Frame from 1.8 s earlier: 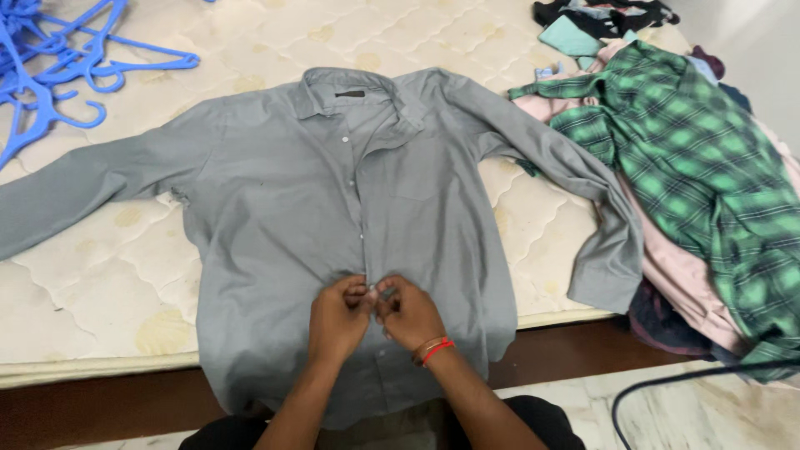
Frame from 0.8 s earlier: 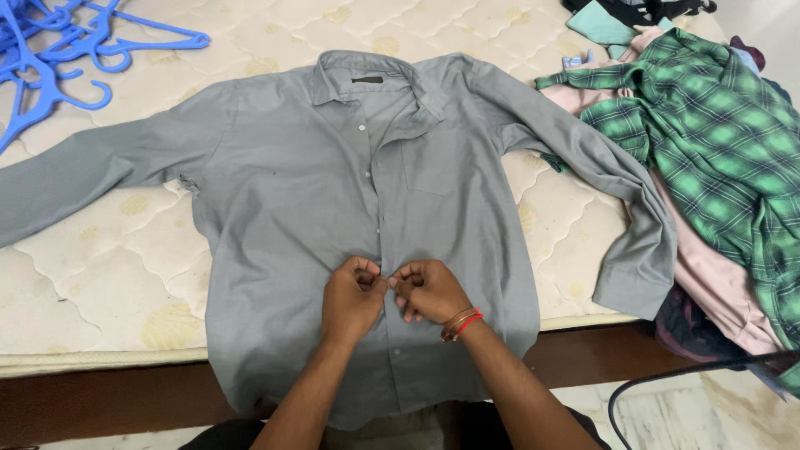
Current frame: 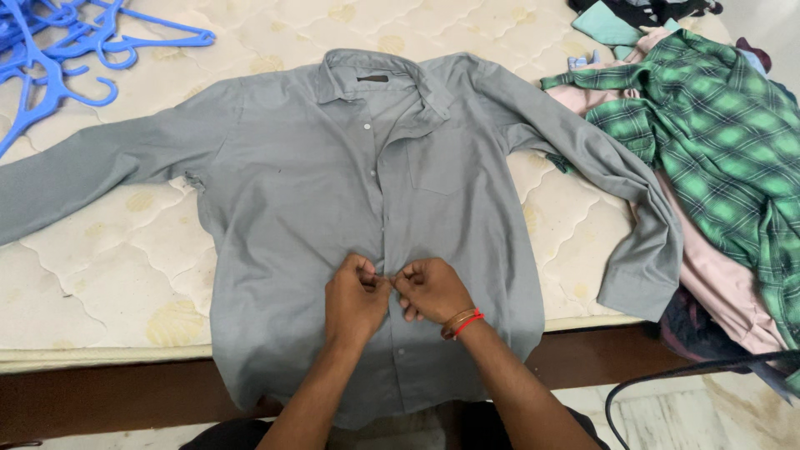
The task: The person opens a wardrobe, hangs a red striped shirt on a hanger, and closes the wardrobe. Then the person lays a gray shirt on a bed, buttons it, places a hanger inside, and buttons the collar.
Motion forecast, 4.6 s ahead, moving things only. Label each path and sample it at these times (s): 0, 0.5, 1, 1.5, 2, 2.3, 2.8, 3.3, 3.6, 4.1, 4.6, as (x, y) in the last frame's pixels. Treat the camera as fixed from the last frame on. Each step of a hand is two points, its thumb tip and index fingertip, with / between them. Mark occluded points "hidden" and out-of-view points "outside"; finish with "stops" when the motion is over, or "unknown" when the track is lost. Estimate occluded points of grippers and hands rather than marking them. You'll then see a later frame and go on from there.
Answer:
left hand: (385, 279)/(373, 272) (387, 281)/(375, 276) (393, 284)/(383, 280) (393, 284)/(386, 284) (400, 289)/(398, 288) (391, 283)/(387, 274) (384, 274)/(378, 276) (327, 285)/(317, 293) (370, 292)/(355, 298) (395, 314)/(389, 311) (397, 313)/(389, 311)
right hand: (396, 279)/(396, 289) (399, 277)/(398, 287) (399, 275)/(396, 288) (400, 277)/(398, 289) (400, 257)/(406, 290) (405, 260)/(412, 285) (406, 254)/(415, 283) (416, 252)/(416, 270) (409, 259)/(414, 258) (404, 321)/(405, 321) (399, 316)/(402, 324)

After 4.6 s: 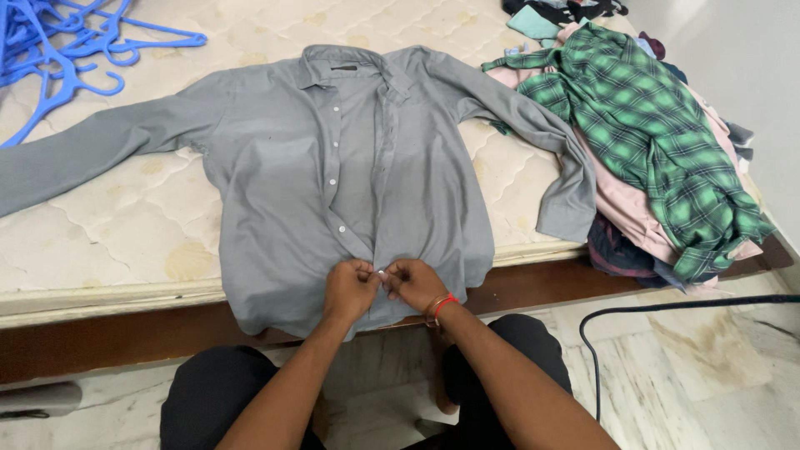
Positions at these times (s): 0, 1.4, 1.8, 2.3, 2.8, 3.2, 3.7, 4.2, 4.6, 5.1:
gray long-sleeved shirt: (354, 194) (355, 188) (358, 177) (358, 174) (354, 175) (353, 170) (343, 176) (338, 165) (317, 148) (317, 148)
left hand: (381, 273)/(373, 273) (381, 256)/(378, 259) (351, 197)/(337, 190) (316, 197)/(326, 186) (169, 202)/(160, 185) (330, 202)/(336, 191) (218, 209)/(205, 224) (204, 191)/(191, 188) (166, 173)/(137, 171) (153, 173)/(133, 175)
right hand: (383, 275)/(386, 283) (382, 238)/(388, 251) (365, 207)/(381, 176) (389, 190)/(366, 165) (520, 162)/(522, 148) (406, 178)/(405, 169) (466, 175)/(481, 182) (351, 197)/(349, 181) (227, 170)/(218, 152) (136, 121)/(135, 79)

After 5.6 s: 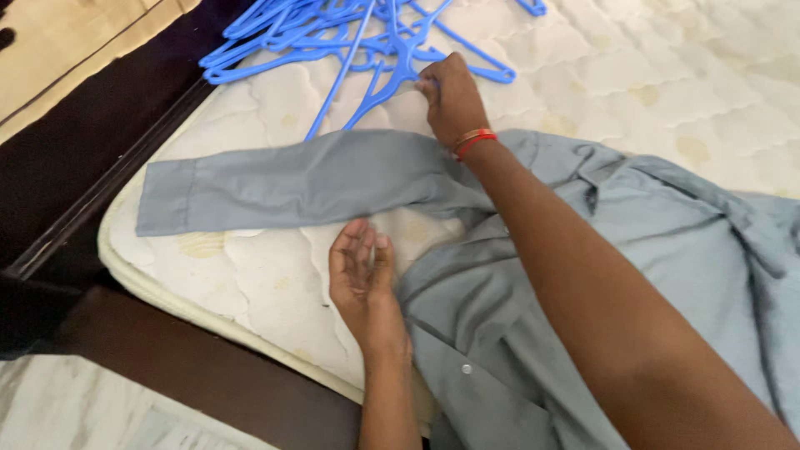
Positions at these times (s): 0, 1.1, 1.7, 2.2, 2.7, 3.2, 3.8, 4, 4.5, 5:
gray long-sleeved shirt: (625, 306) (655, 380) (646, 371) (613, 355) (616, 347) (628, 347) (657, 358) (663, 357) (636, 343) (697, 364)
blue plastic hanger: (385, 53) (645, 285) (697, 299) (691, 295) (673, 283) outside (684, 226) (656, 221) (659, 214) (656, 213)
left hand: (384, 238)/(360, 220) (522, 302)/(511, 277) (554, 314)/(554, 298) (667, 366)/(676, 330) (735, 370)/(730, 356) outside (756, 285)/(757, 269) (719, 287)/(715, 272) (727, 287)/(731, 267) (724, 287)/(731, 267)
right hand: (421, 83)/(426, 76) (639, 288)/(644, 270) (728, 396)/(758, 374) (767, 411)/outside outside outside outside outside outside outside

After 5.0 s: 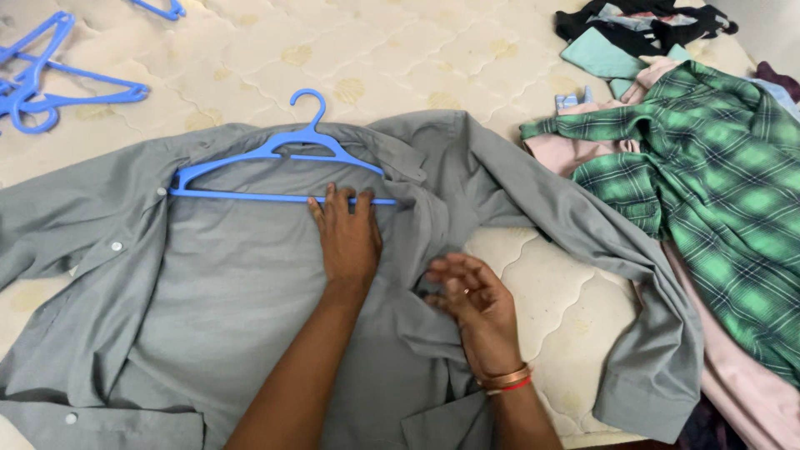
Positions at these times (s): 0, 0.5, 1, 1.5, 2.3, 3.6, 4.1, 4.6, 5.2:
gray long-sleeved shirt: (278, 297) (274, 308) (280, 324) (283, 324) (300, 319) (269, 383) (270, 391) (268, 433) (280, 427)
blue plastic hanger: (298, 172) (295, 168) (339, 228) stops
left hand: (371, 210)/(368, 192) (344, 209)/(344, 181) (152, 232)/(132, 223) (194, 236)/(178, 238) (249, 289)/(222, 269) outside/(101, 429) (107, 436)/(115, 375) outside/(113, 446) (201, 332)/(170, 303)
right hand: (450, 288)/(454, 257) (362, 314)/(378, 302) (370, 303)/(382, 308) (371, 300)/(382, 306) (374, 300)/(385, 306) (393, 424)/(434, 402) (401, 389)/(413, 330) (422, 443)/(447, 426) (376, 350)/(395, 310)

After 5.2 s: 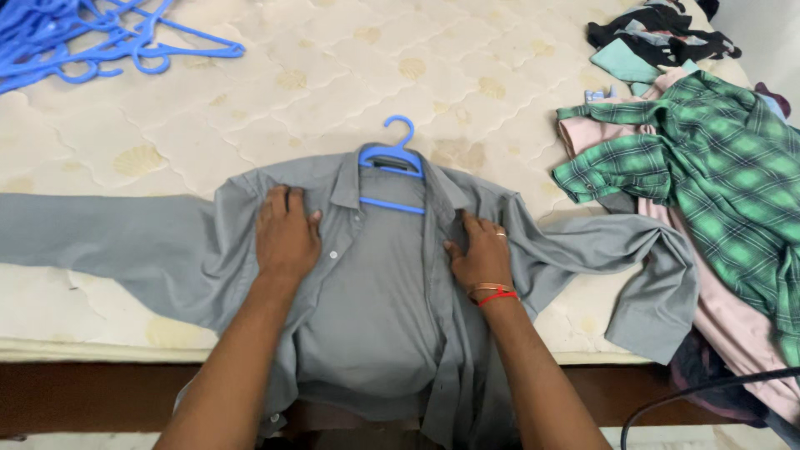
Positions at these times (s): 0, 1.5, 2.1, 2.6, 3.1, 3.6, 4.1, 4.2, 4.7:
gray long-sleeved shirt: (372, 294) (388, 260) (394, 249) stops
left hand: (318, 215)/(298, 189) (398, 179)/(398, 168) (403, 176)/(400, 168) (401, 177)/(399, 175) (403, 181)/(396, 169) (412, 180)/(403, 176) (409, 181)/(404, 176) (409, 182)/(404, 177) (406, 181)/(387, 178)
right hand: (448, 246)/(464, 217) (414, 196)/(427, 186) (412, 192)/(427, 178) (411, 194)/(425, 180) stops

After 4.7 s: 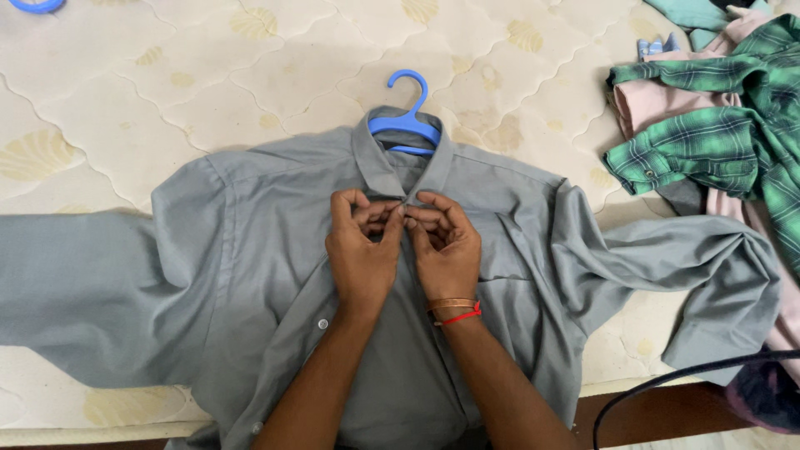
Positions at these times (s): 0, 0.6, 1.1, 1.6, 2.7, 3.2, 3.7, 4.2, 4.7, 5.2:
left hand: (400, 207)/(370, 204) (396, 208)/(372, 207) (396, 212)/(384, 220) (385, 206)/(372, 207) (399, 208)/(391, 205) (403, 202)/(402, 194) (408, 207)/(408, 199) (410, 207)/(408, 194) (406, 207)/(402, 198) (406, 209)/(406, 208)
right hand: (409, 219)/(419, 196) (403, 222)/(408, 211) (407, 219)/(411, 211) (441, 207)/(447, 203) (409, 217)/(420, 199) (410, 215)/(426, 191) (411, 218)/(425, 192) (414, 226)/(423, 193) (412, 218)/(423, 193) (414, 217)/(426, 198)

